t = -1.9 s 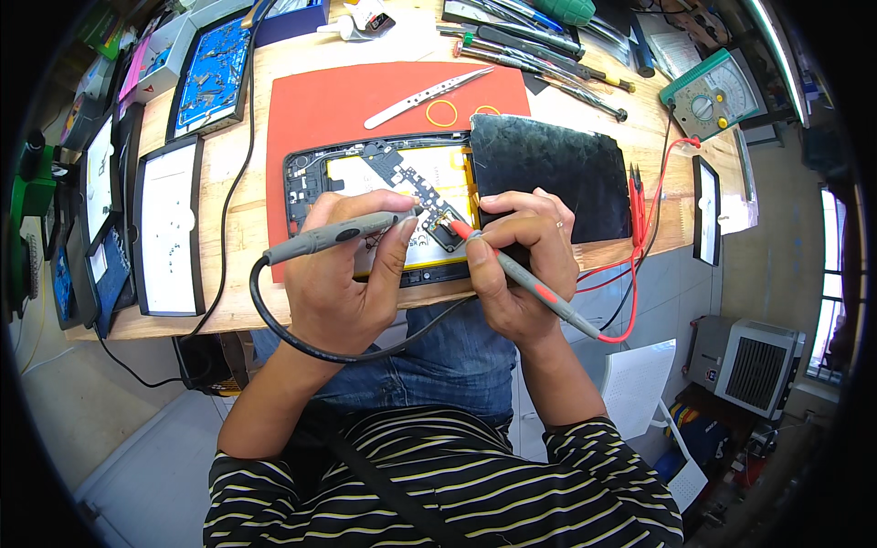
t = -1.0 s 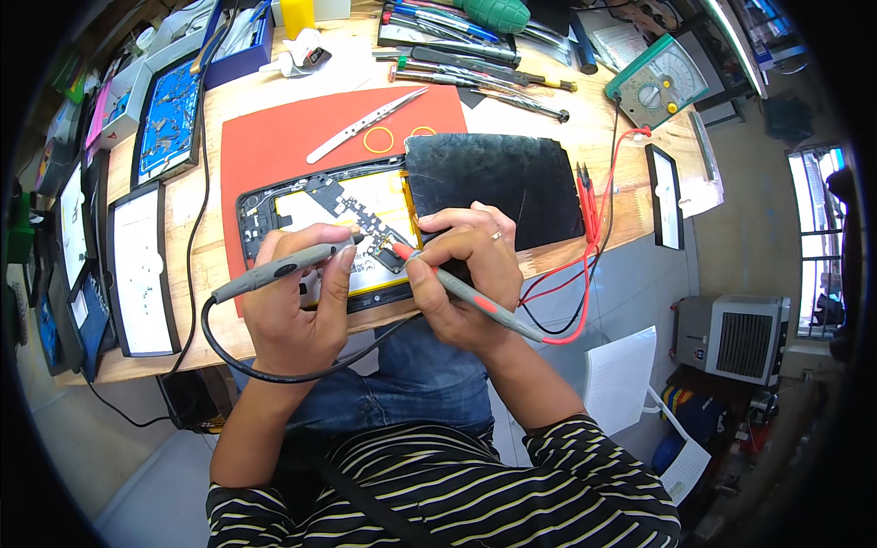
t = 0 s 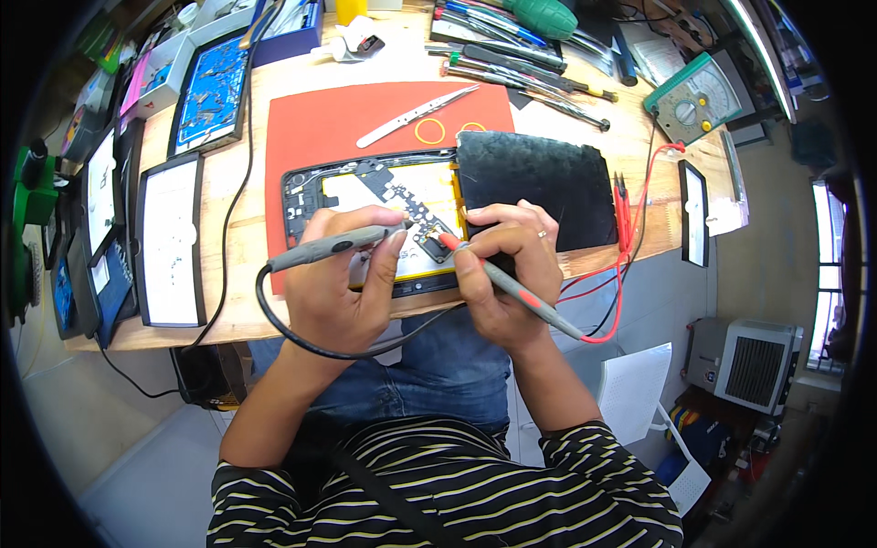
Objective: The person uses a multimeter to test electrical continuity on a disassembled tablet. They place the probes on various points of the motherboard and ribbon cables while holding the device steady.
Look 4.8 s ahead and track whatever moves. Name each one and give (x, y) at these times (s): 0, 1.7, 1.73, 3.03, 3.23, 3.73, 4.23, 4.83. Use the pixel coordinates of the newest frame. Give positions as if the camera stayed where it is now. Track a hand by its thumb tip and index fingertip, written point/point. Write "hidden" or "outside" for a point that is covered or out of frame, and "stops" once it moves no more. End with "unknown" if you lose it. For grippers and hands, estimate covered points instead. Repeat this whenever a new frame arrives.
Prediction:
grey multimeter probe with black lead: (338, 242) (675, 319) (673, 318) (692, 287) (690, 286) (689, 269) (653, 174) (740, 201)
red and grey multimeter probe: (511, 286) (689, 327) (688, 326) (697, 306) (696, 306) (684, 304) (668, 211) (745, 248)
black tablet screen panel: (536, 185) (567, 196) (569, 196) (593, 161) (593, 165) (616, 150) (615, 139) (596, 196)
red-handled cutters: (622, 212) (622, 212) (622, 212) (622, 212) (622, 212) (622, 212) (631, 181) (653, 158)
left hand: (397, 240)/(395, 221) (547, 252)/(557, 149) (543, 252)/(559, 148) (584, 209)/(598, 102) (583, 216)/(596, 107) (616, 202)/(613, 90) (618, 198)/(602, 57) (582, 242)/(607, 141)
right hand: (457, 252)/(474, 246) (690, 338)/(694, 310) (691, 336)/(694, 309) (707, 311)/(701, 285) (704, 311)/(698, 286) (699, 286)/(696, 267) (664, 178)/(658, 168) (751, 214)/(743, 200)

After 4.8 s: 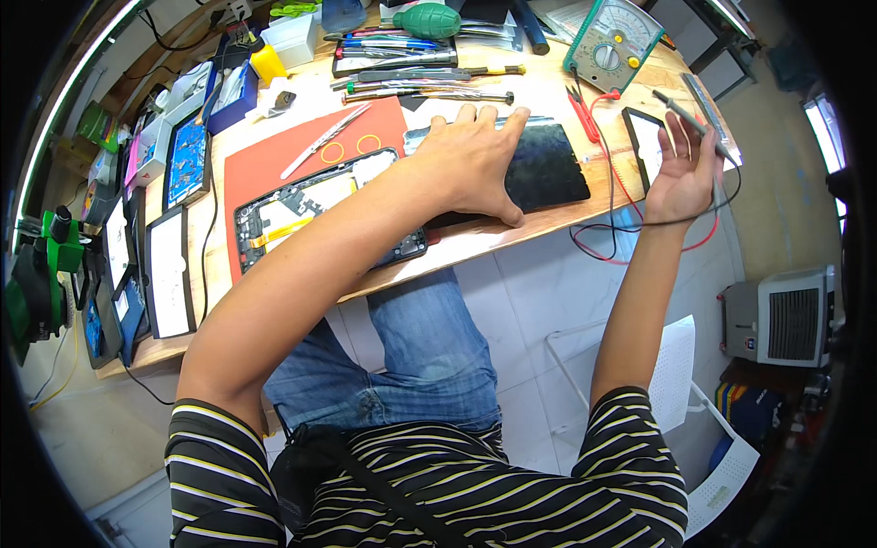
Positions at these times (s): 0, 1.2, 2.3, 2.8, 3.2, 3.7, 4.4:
grey multimeter probe with black lead: (693, 125) (614, 176) (191, 287) (253, 175) (282, 129) (291, 127) (295, 126)
red and grey multimeter probe: (717, 175) (642, 225) (548, 248) (540, 214) (518, 218) (512, 218) (506, 218)
black tablet screen panel: (514, 167) (494, 173) (485, 167) stops
left hand: (512, 216)/(515, 111) (477, 223)/(484, 106) (215, 274)/(219, 253) (304, 184)/(302, 168) (322, 140)/(324, 134) (332, 146)/(330, 136) (334, 141)/(333, 134)
right hand: (709, 133)/(698, 123) (641, 189)/(630, 166) (559, 238)/(524, 210) (508, 189)/(516, 188) (482, 197)/(501, 191) (489, 198)/(510, 188) (486, 197)/(496, 189)

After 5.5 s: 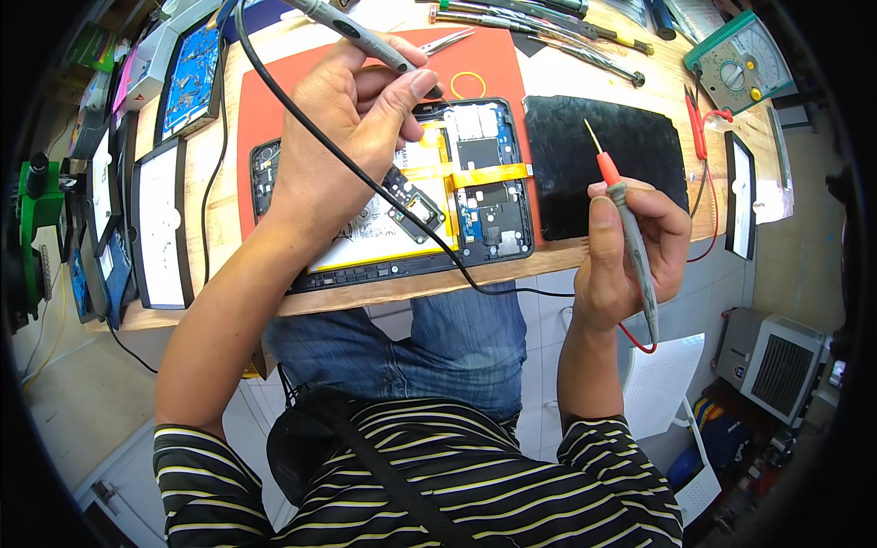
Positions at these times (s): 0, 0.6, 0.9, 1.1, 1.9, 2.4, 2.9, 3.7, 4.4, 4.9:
grey multimeter probe with black lead: (367, 41) (382, 46) (382, 46) (386, 47) (391, 49) (392, 51) (392, 51) (389, 48) (383, 47) (377, 42)
red and grey multimeter probe: (633, 244) (607, 273) (594, 279) (585, 278) (586, 264) (590, 267) (584, 263) (582, 262) (580, 262) (640, 187)
right hand: (598, 202)/(633, 192) (550, 226)/(574, 227) (525, 226)/(553, 231) (505, 226)/(537, 228) (515, 208)/(535, 223) (515, 213)/(537, 228) (509, 210)/(532, 222) (506, 207)/(529, 219) (507, 208)/(530, 223) (562, 139)/(571, 156)

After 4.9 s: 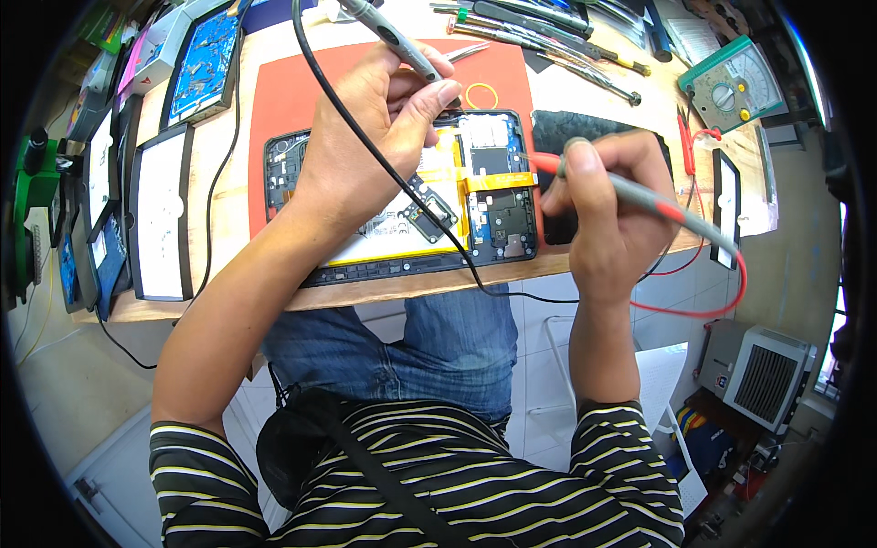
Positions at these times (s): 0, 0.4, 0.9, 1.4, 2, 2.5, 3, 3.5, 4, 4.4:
red and grey multimeter probe: (637, 196) (600, 168) (589, 168) (588, 169) (577, 171) (579, 169) (588, 165) (589, 164) stops
right hand: (570, 151)/(576, 167) (526, 131)/(538, 147) (514, 135)/(532, 149) (513, 135)/(529, 152) (511, 137)/(524, 149) (512, 136)/(524, 147) (518, 133)/(533, 149) (519, 129)/(530, 143) (521, 132)/(533, 150) (525, 125)/(533, 144)

